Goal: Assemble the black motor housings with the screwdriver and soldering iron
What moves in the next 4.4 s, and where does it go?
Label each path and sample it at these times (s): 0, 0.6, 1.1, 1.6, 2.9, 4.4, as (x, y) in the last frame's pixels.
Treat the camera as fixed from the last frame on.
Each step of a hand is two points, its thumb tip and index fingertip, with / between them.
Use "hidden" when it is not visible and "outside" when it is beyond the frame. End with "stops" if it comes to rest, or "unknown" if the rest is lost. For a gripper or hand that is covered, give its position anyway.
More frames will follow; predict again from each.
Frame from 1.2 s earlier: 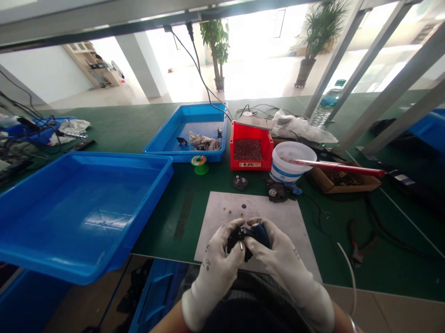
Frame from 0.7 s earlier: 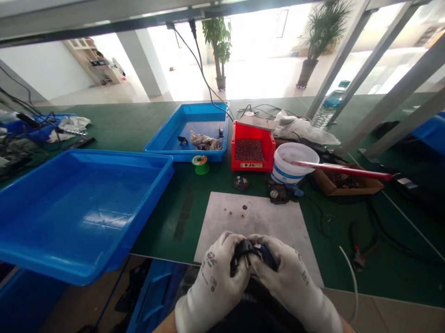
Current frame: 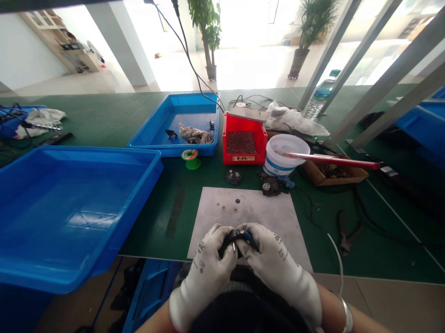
black motor housing: (234, 241) (236, 241) (247, 255) (242, 247) (235, 243) (238, 248)
blue tool with white cord: (250, 240) (255, 227) (256, 226) (278, 250) (272, 247) (259, 230)
left hand: (233, 243)/(239, 237) (240, 240)/(243, 226) (248, 261)/(254, 229) (242, 248)/(239, 230) (241, 247)/(231, 228) (234, 241)/(239, 230)
right hand: (240, 238)/(236, 238) (241, 230)/(240, 226) (248, 232)/(241, 218) (262, 243)/(265, 249) (255, 242)/(258, 245) (246, 229)/(249, 225)

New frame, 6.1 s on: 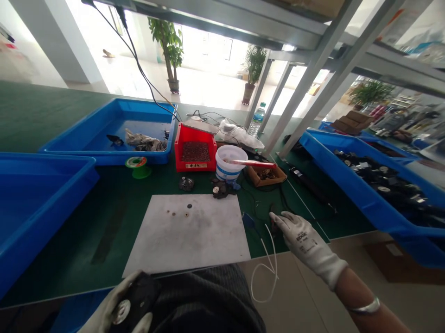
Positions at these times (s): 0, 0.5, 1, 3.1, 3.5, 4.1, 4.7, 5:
black motor housing: hidden (133, 298) (146, 281) (140, 293) (157, 273) (194, 239) (216, 240) (204, 244)
blue tool with white cord: (248, 220) (248, 220) (248, 220) (248, 220) (248, 220) (264, 221) (236, 232) (215, 225)
dark-handled pliers: (273, 222) (248, 232) (195, 253) (265, 201) (278, 204) (279, 197) stops

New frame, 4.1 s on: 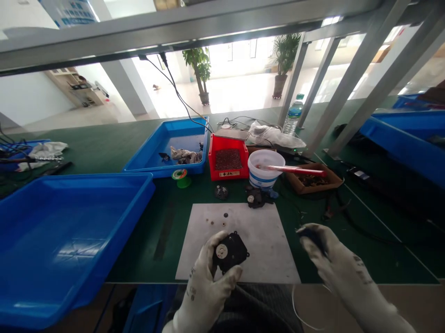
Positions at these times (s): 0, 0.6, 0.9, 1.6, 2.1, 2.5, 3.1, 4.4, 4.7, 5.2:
black motor housing: (230, 253) (253, 258) (241, 262) (223, 257) stops
blue tool with white cord: (312, 239) (275, 250) (251, 241) (258, 256) (255, 260) (253, 262) (251, 263) (253, 261) stops
left hand: (235, 263)/(225, 235) (244, 253)/(245, 232) (243, 275)/(256, 245) (228, 259)/(227, 238) (225, 261)/(225, 239) (225, 261)/(225, 240) (225, 257)/(222, 240) stops
right hand: (299, 239)/(296, 234) (261, 256)/(257, 233) (249, 247)/(240, 229) (239, 244)/(240, 252) (236, 247)/(235, 255) (235, 249)/(236, 256) (236, 253)/(233, 257) (237, 251)/(235, 255) (237, 253)/(235, 257) (240, 244)/(241, 249)

